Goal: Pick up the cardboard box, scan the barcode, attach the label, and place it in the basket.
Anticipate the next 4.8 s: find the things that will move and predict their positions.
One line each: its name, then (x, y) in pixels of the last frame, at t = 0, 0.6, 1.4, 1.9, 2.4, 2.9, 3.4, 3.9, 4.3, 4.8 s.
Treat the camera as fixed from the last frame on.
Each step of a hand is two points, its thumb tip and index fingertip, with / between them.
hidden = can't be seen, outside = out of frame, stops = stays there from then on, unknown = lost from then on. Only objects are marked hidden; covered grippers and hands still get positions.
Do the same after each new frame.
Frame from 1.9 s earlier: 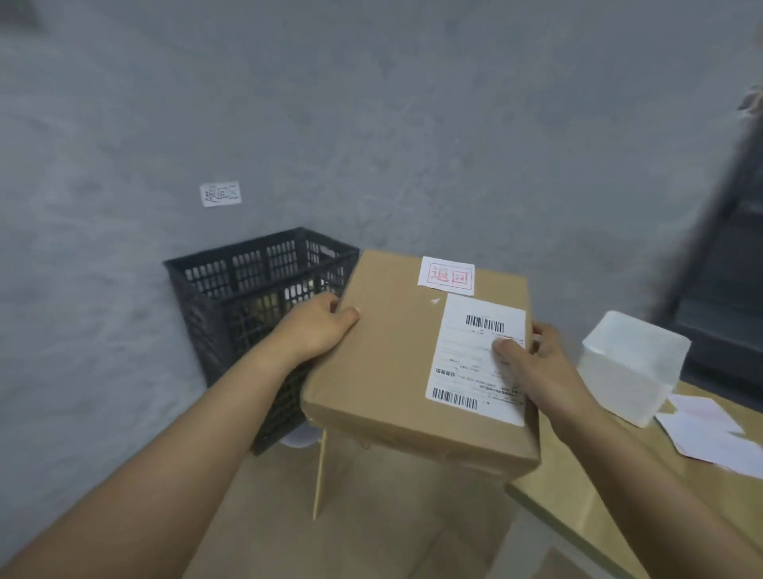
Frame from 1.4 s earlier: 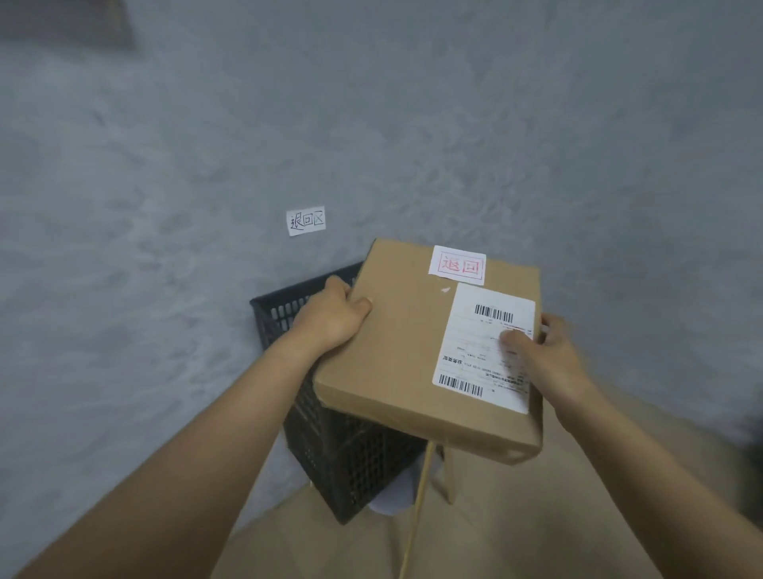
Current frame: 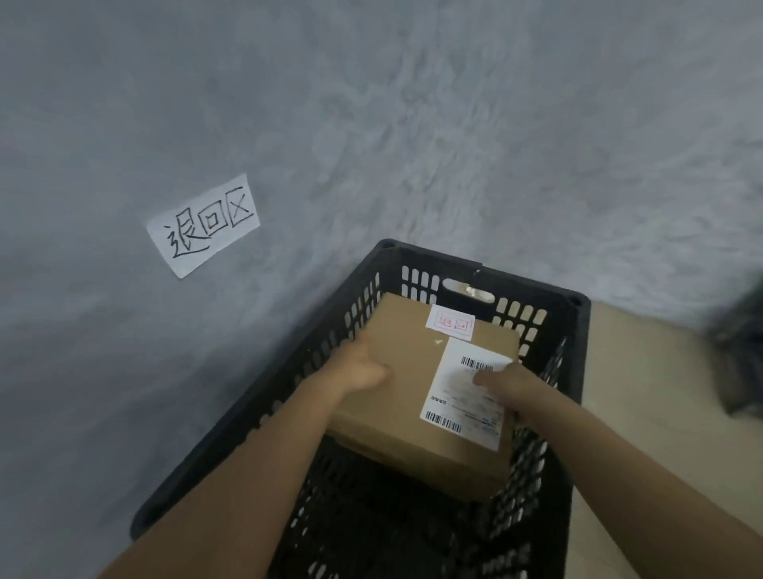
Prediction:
cardboard box with shipping label and red-stamped sticker: (427, 388) (427, 388) outside hidden hidden hidden hidden hidden hidden hidden
left hand: (388, 367)/(374, 333) (422, 340)/(414, 302) unknown
right hand: (474, 376)/(479, 378) (473, 366)/(494, 321) unknown

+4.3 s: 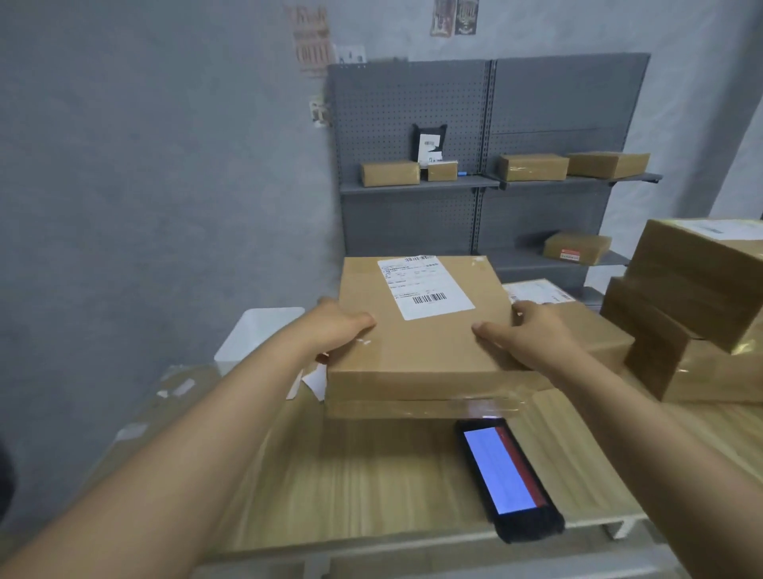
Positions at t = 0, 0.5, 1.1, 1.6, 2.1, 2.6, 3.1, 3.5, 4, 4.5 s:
taped cardboard box with shipping label: (427, 332) (376, 435) (380, 449) (382, 448) (383, 453) (384, 453) (385, 454) (388, 454) (389, 453) (393, 447)
black handheld barcode scanner: (507, 475) (507, 475) (507, 475) (516, 468) (447, 417) (450, 459) (449, 454) (450, 462) (448, 451) (517, 453)
left hand: (372, 313)/(340, 312) (318, 433)/(295, 429) (321, 453)/(293, 434) (320, 450)/(284, 430) (320, 450)/(298, 436) (317, 452)/(298, 440) (319, 452)/(296, 437) (320, 453)/(297, 440) (320, 456)/(296, 445) (320, 454)/(298, 417)
right hand: (473, 323)/(506, 312) (419, 435)/(458, 416) (476, 460)/(519, 454) (490, 467)/(527, 469) (410, 435)/(461, 410) (404, 475)/(462, 450) (406, 477)/(458, 441) (405, 481)/(458, 447) (405, 469)/(457, 438) (483, 444)/(525, 458)

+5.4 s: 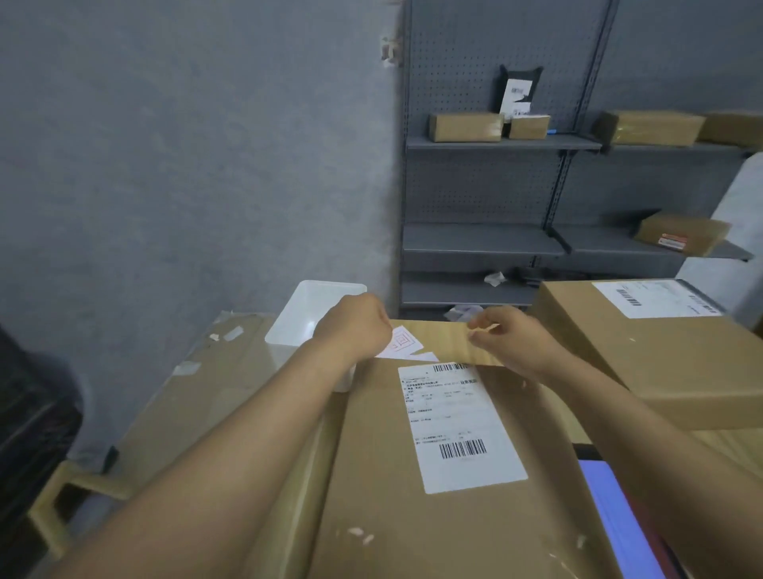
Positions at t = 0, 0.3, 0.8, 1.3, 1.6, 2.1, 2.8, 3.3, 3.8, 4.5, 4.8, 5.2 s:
white label with red stamp: (401, 341) (401, 341) (394, 341) (397, 340) (398, 338) (410, 287) (435, 306) (431, 309) (437, 292) (519, 341) (517, 370) (521, 376)
red-stamped label on white backing sheet: hidden hidden hidden hidden hidden (410, 310) hidden hidden (404, 271) (394, 347) stops
left hand: (376, 324)/(381, 333) (373, 298)/(381, 305) (371, 292)/(374, 297) (366, 292)/(368, 299) (361, 299)/(366, 305) (393, 294)/(386, 306) (409, 293)/(415, 298) (406, 287)/(409, 291) (385, 279)/(388, 285) (499, 301)/(480, 318) (494, 356)/(487, 348) (500, 374)/(487, 355)
right hand: (468, 330)/(467, 325) (415, 342)/(403, 328) (399, 353)/(398, 330) (400, 352)/(395, 323) (405, 348)/(401, 326) (417, 301)/(414, 288) (422, 305)/(418, 284) (417, 308)/(412, 284) (457, 287)/(460, 287) (512, 316)/(505, 315) (508, 364)/(499, 340) (513, 368)/(499, 346)

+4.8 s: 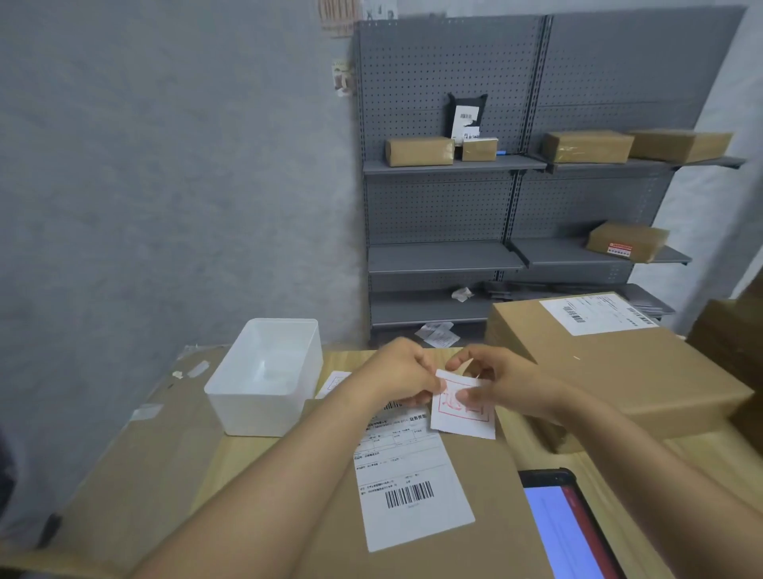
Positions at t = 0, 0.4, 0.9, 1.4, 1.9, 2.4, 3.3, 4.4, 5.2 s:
taped cardboard box with shipping label: (411, 507) (411, 507) (411, 507) (411, 507) (419, 516) (352, 514) outside outside outside
white label with red stamp: (464, 404) (469, 409) (473, 414) (461, 416) (464, 421) (408, 378) outside outside outside
left hand: (443, 389)/(435, 381) (450, 407)/(437, 388) (450, 393)/(445, 366) (424, 417)/(428, 399) (314, 461)/(297, 446) (203, 484)/(177, 432) unknown
right hand: (457, 396)/(447, 372) (463, 400)/(448, 377) (468, 390)/(460, 379) (482, 418)/(483, 404) (484, 472)/(496, 481) (433, 447)/(449, 427) outside outside outside

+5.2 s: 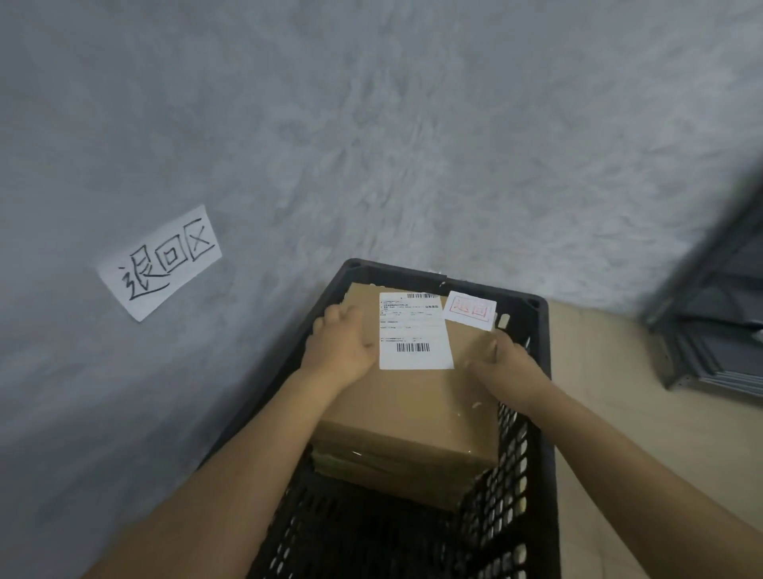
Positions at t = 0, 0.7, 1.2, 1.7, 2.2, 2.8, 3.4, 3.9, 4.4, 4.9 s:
taped cardboard box with shipping label: (411, 382) (572, 397) stops
left hand: (374, 341)/(360, 308) outside unknown
right hand: (463, 354)/(480, 329) outside unknown

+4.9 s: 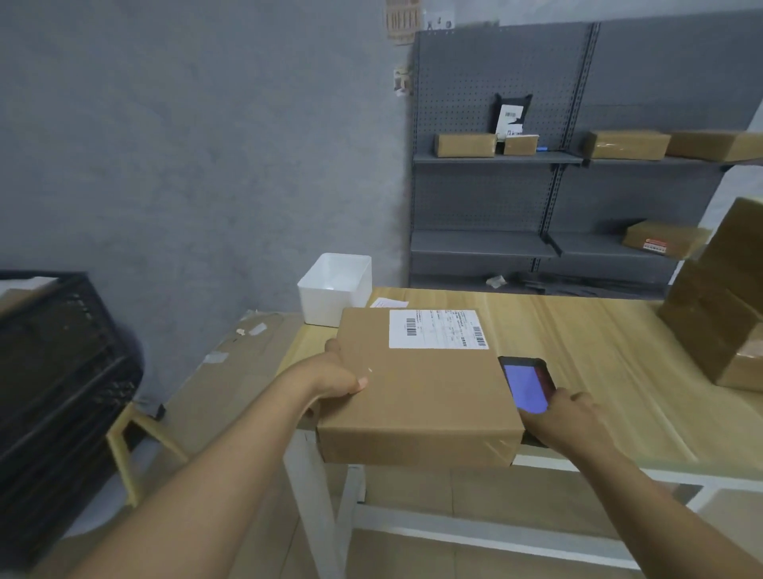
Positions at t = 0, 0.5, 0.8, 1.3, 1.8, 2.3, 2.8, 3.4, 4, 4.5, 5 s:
flat cardboard box with corner shipping label: (420, 383) (412, 386) (410, 385) (412, 384) (414, 384) (416, 384) (426, 386) (415, 367) stops
black handheld barcode scanner: (529, 393) (535, 386) (516, 335) (506, 354) (516, 352) (541, 400) (541, 408) stops
red-stamped label on white backing sheet: (390, 303) (390, 303) (390, 303) (390, 303) (390, 303) (390, 303) (390, 303) (390, 303) (389, 300) (403, 250) (392, 257)
left hand: (363, 378)/(334, 345) (356, 379)/(329, 342) (356, 379)/(330, 342) (359, 377)/(327, 342) (358, 378)/(329, 345) (359, 380)/(330, 345) (359, 371)/(342, 351) (364, 266)/(370, 270) (367, 260)/(369, 262) (397, 261)/(393, 261) (398, 263)/(398, 266)
right hand: (514, 404)/(553, 403) (513, 395)/(546, 384) (505, 358)/(525, 319) (506, 386)/(512, 335) (502, 372)/(523, 338) (520, 405)/(557, 392) (506, 349)/(539, 343) (405, 294)/(409, 287) (396, 298)/(401, 295) (414, 251)/(415, 252) (397, 260)/(397, 262)

